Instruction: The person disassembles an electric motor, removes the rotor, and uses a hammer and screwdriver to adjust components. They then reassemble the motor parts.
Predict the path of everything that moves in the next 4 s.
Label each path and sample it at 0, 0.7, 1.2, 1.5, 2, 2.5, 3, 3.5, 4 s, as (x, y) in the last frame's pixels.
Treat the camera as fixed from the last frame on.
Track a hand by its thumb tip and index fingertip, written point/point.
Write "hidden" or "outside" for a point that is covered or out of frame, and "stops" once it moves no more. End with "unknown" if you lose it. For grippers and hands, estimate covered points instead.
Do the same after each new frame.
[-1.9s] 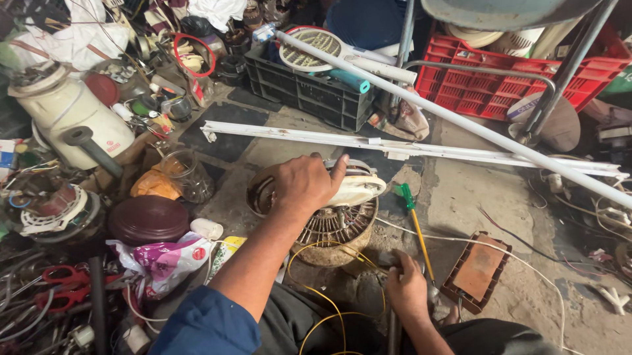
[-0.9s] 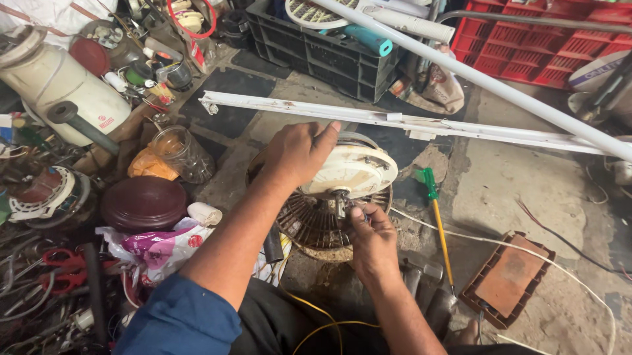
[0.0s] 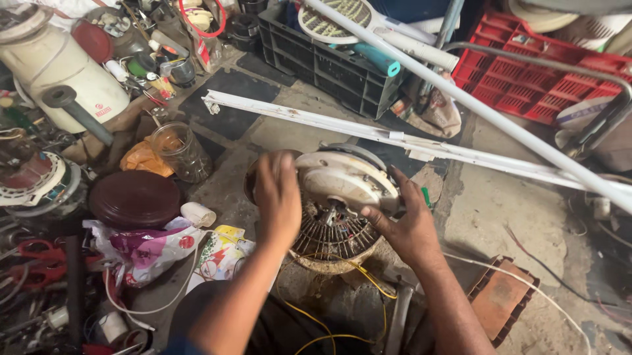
white round ceiling fan motor: (344, 183) (361, 175) (364, 207) (326, 218) (329, 224) (331, 230) (327, 226) (333, 229) (326, 225)
left hand: (288, 155)/(284, 150) (353, 187)/(350, 174) (356, 191)/(347, 173) (338, 206)/(326, 188) (316, 209)/(321, 197) (338, 225)/(330, 211) (343, 228)/(337, 202) (340, 228)/(346, 212) (354, 259)/(348, 222)
right hand: (362, 213)/(397, 165) (368, 206)/(399, 187) (385, 238)/(390, 226) (348, 244)/(350, 228) (394, 263)/(394, 256) (379, 270)/(384, 255) (352, 212)/(364, 201) (376, 220)/(381, 220) (354, 189)/(362, 188)

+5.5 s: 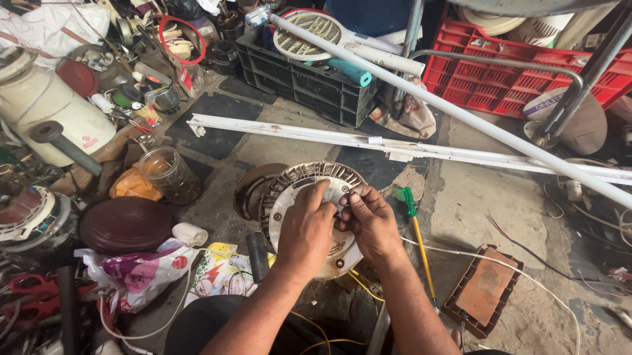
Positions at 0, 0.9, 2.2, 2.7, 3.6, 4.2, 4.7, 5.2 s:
white round ceiling fan motor: (319, 226) (319, 224) (317, 228) (314, 228) (319, 229) (303, 227) stops
left hand: (333, 219)/(330, 214) (333, 221)/(333, 217) (319, 200)/(319, 189) (311, 217)/(309, 200) (307, 226)/(312, 214) (298, 227)/(301, 210) stops
right hand: (355, 196)/(354, 195) (352, 190)/(348, 189) (334, 205)/(333, 206) (333, 222)/(333, 219) (327, 226)/(330, 221) (312, 229)/(314, 218) (315, 228)/(317, 213) (318, 226)/(324, 222)

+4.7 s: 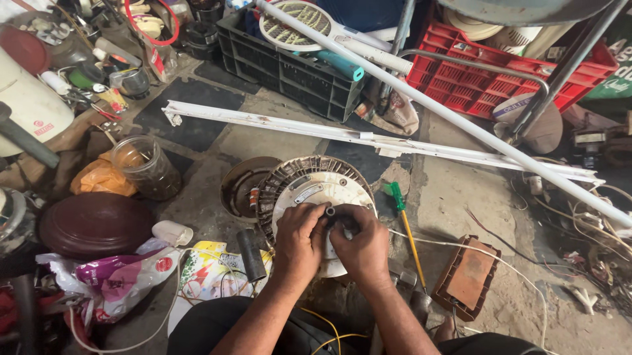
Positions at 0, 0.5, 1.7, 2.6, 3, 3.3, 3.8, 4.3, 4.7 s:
small screwdriver with translucent yellow handle: hidden hidden hidden outside outside (364, 314) (387, 211) (341, 206) (308, 242)
left hand: (323, 221)/(327, 204) (323, 220)/(326, 203) (323, 222)/(331, 207) (328, 222)/(324, 210) (339, 220)/(330, 202) (342, 220)/(327, 199) (337, 217)/(322, 205) (337, 217)/(322, 205) (330, 221)/(322, 203)
right hand: (337, 224)/(338, 210) (339, 223)/(343, 218) (344, 216)/(345, 210) (339, 227)/(348, 212) outside outside (390, 221)/(388, 212) (350, 195)/(363, 200) (323, 237)/(335, 238)

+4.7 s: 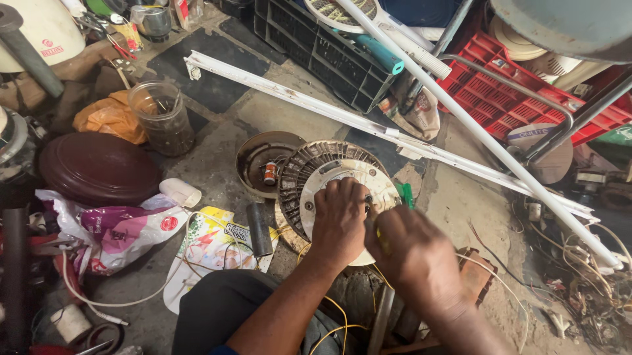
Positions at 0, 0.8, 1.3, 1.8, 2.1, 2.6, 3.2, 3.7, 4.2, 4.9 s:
small screwdriver with translucent yellow handle: (379, 233) (377, 255) (449, 214) (406, 164) (430, 166) (409, 163) (395, 159) (383, 159) (394, 169) (420, 203)
left hand: (366, 212)/(361, 193) (374, 209)/(360, 199) (375, 211)/(364, 199) (375, 212)/(364, 195) (376, 201)/(365, 186) (369, 211)/(362, 192) stops
right hand: (373, 228)/(387, 232) (367, 253)/(378, 245) (445, 210)/(442, 208) (390, 163)/(400, 164) (427, 158)/(423, 163) (397, 156)/(401, 161) (388, 142)/(386, 151) (366, 151)/(377, 153) (397, 153)/(390, 160) (399, 201)/(409, 196)

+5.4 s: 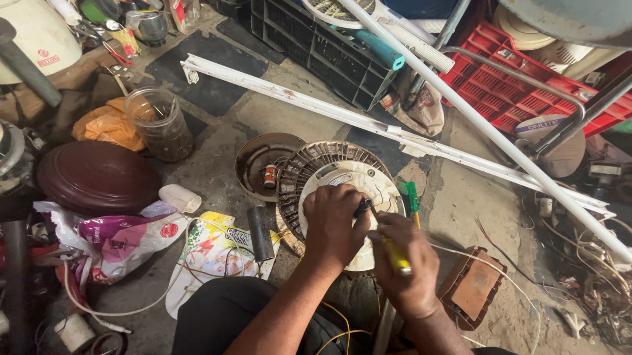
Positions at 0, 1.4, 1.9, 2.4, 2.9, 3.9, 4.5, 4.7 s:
white round ceiling fan motor: (352, 215) (351, 216) (358, 216) (358, 217) (359, 214) (367, 224) stops
small screwdriver with translucent yellow handle: (391, 247) (419, 214) (420, 202) (399, 180) (420, 191) (384, 216) (378, 220) (377, 223)
left hand: (369, 214)/(365, 202) (371, 214)/(366, 200) (368, 215)/(371, 206) (369, 215)/(359, 203) (375, 211)/(374, 204) (370, 217)/(366, 206) (369, 210)/(365, 206) (370, 200)/(364, 198)
right hand: (375, 233)/(386, 226) (408, 210)/(412, 206) (422, 195)/(411, 193) (394, 168)/(391, 175) (419, 177)/(417, 190) (368, 219)/(365, 219) (365, 220)/(364, 215) (367, 219)/(368, 213)

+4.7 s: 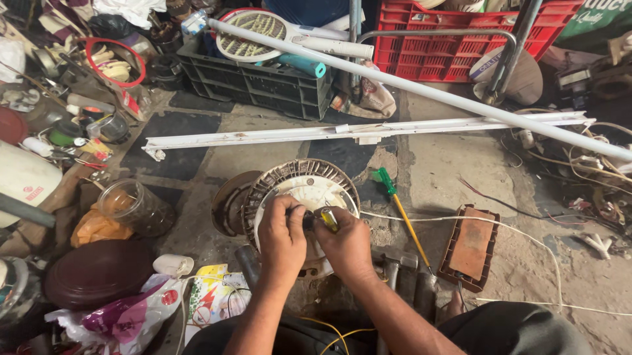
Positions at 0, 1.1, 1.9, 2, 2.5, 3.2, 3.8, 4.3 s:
white round ceiling fan motor: (306, 225) (299, 224) (296, 230) (295, 231) stops
small screwdriver with translucent yellow handle: (329, 222) (319, 253) (389, 263) (359, 260) (328, 229) stops
left hand: (302, 206)/(297, 206) (287, 198)/(283, 198) (305, 215)/(296, 210) (302, 213)/(293, 211) (301, 211)/(292, 211) stops
right hand: (317, 222)/(320, 216) (322, 248)/(310, 220) (387, 261)/(387, 258) (358, 263)/(356, 251) (321, 231)/(320, 216) (318, 237)/(315, 222) stops

